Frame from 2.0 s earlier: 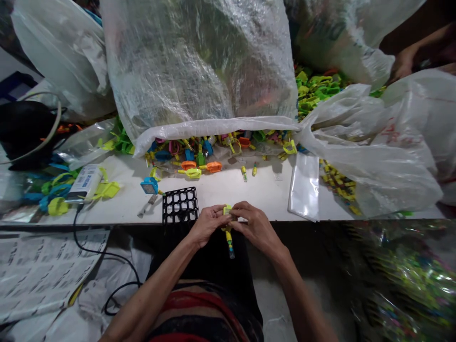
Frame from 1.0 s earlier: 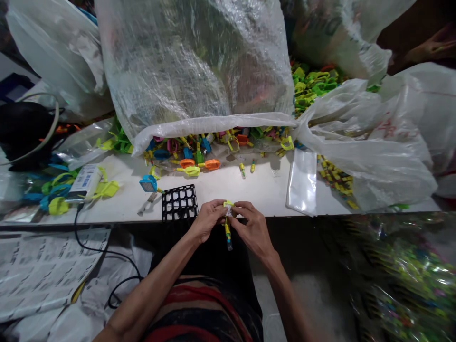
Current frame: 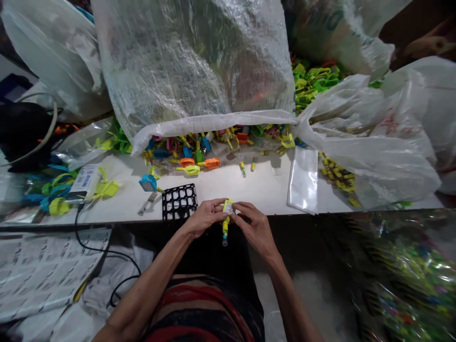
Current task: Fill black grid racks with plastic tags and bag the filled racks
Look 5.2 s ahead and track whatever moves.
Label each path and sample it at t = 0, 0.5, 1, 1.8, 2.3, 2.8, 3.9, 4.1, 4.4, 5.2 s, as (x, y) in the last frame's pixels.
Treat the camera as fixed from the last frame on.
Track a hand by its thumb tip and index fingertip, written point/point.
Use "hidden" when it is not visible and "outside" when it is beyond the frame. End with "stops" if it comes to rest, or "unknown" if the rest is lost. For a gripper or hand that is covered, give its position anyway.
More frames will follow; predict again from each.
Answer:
yellow plastic tag with white label: (227, 213) (226, 212) (225, 211) (230, 199) (233, 198) (236, 197) (231, 196) (229, 197) (228, 202) (226, 204)
left hand: (233, 214)/(235, 202) (230, 217)/(237, 202) (229, 217)/(236, 205) (232, 202)/(229, 200) unknown
right hand: (233, 214)/(229, 205) (231, 214)/(227, 203) (231, 215)/(222, 206) (229, 200)/(229, 203) unknown

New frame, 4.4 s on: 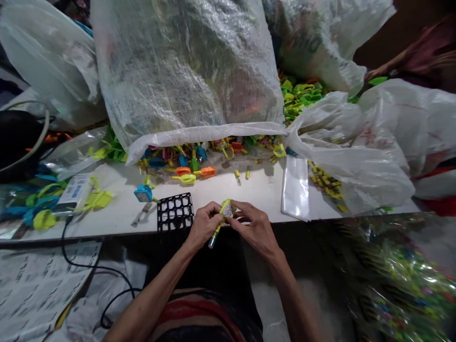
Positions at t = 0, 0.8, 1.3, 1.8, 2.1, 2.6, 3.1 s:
left hand: (223, 216)/(223, 218) (222, 218)/(221, 220) (230, 212)/(223, 219) (227, 211)/(225, 217) (225, 209)/(222, 216) (229, 212)/(225, 218) (225, 205)/(219, 212)
right hand: (229, 218)/(227, 202) (227, 220)/(221, 207) (227, 218)/(227, 206) (228, 211)/(230, 201) (226, 215)/(227, 200) (225, 219)/(224, 203) (221, 217)/(222, 212)

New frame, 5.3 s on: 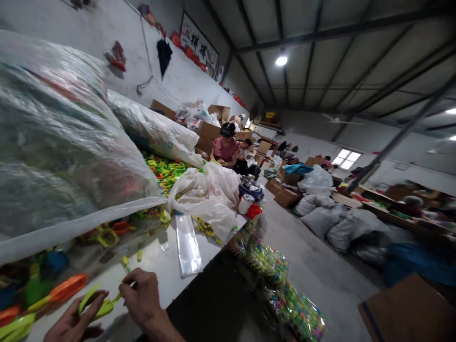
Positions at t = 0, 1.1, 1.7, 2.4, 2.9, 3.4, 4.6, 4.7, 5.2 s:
yellow plastic tag with white label: (98, 305) (109, 304) (91, 322) (99, 329) (100, 334) outside outside outside (114, 341)
right hand: (121, 289)/(116, 286) (124, 291)/(115, 297) (106, 311)/(106, 297) (111, 315)/(110, 319) (96, 339)/(98, 334) (109, 341)/(118, 332) (124, 332)/(124, 330) (122, 338)/(126, 333) outside/(124, 332)

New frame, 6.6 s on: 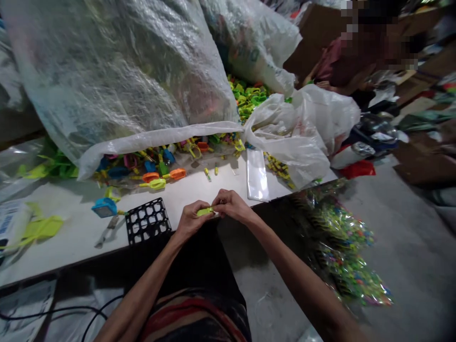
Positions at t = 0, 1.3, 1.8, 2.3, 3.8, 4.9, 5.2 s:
black grid rack: (148, 221) (148, 221) (148, 221) (148, 221) (156, 224) (164, 222) (163, 215)
yellow plastic tag with white label: (205, 212) (198, 211) (179, 206) (157, 195) hidden (131, 201) (126, 203)
blue plastic tag: (105, 207) (105, 207) (105, 207) (105, 207) (121, 209) (126, 209) (122, 210)
left hand: (214, 212)/(212, 210) (204, 211)/(202, 209) (177, 197)/(178, 197) (95, 222)/(81, 213) (140, 203)/(131, 190) (141, 199)/(133, 193) (137, 197)/(132, 194)
right hand: (216, 209)/(215, 210) (205, 208)/(207, 206) (196, 203)/(192, 207) (165, 212)/(163, 211) unknown

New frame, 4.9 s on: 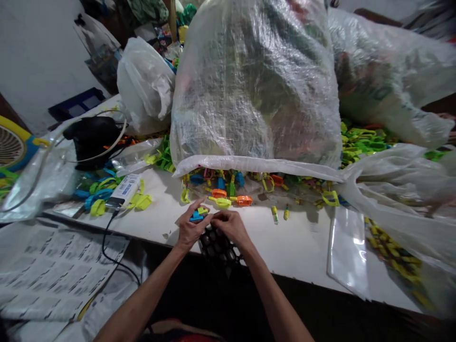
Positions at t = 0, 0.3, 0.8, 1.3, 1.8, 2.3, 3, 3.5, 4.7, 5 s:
black grid rack: (219, 245) (224, 240) (226, 240) (221, 243) (223, 241) (219, 241) (227, 244) (229, 242) (225, 245) (226, 245)
orange plastic tag: (243, 200) (249, 196) (253, 201) (224, 211) (227, 200) (210, 215) (211, 213) (212, 212) (216, 207) (215, 208)
yellow plastic tag: (222, 202) (222, 202) (222, 202) (222, 202) (222, 202) (222, 202) (225, 210) (236, 210) stops
left hand: (211, 214)/(206, 205) (210, 212)/(207, 207) (207, 209)/(205, 205) (205, 206)/(203, 205) (206, 207)/(203, 206) (204, 207)/(206, 204) (215, 222)/(214, 205) (215, 222)/(209, 197) (213, 219)/(211, 201) (214, 217)/(214, 200)
right hand: (215, 216)/(214, 218) (235, 199)/(234, 202) (245, 216)/(247, 215) (210, 218)/(214, 219) (209, 214)/(215, 214) (206, 218)/(206, 218) (226, 204)/(226, 203) (238, 217)/(242, 214) (214, 217)/(209, 216) (212, 219)/(208, 218)

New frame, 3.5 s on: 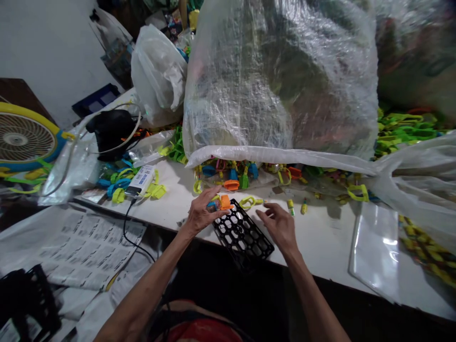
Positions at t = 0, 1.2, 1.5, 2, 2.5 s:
yellow plastic tag: (249, 202) (249, 202) (249, 202) (248, 202) (244, 189)
left hand: (228, 212)/(222, 187) (226, 209)/(224, 191) (227, 207)/(227, 190) (228, 206)/(224, 198) (228, 203)/(229, 196)
right hand: (252, 209)/(255, 205) (227, 207)/(222, 206) (225, 210)/(220, 208) (264, 204)/(257, 206) (235, 202)/(236, 201)

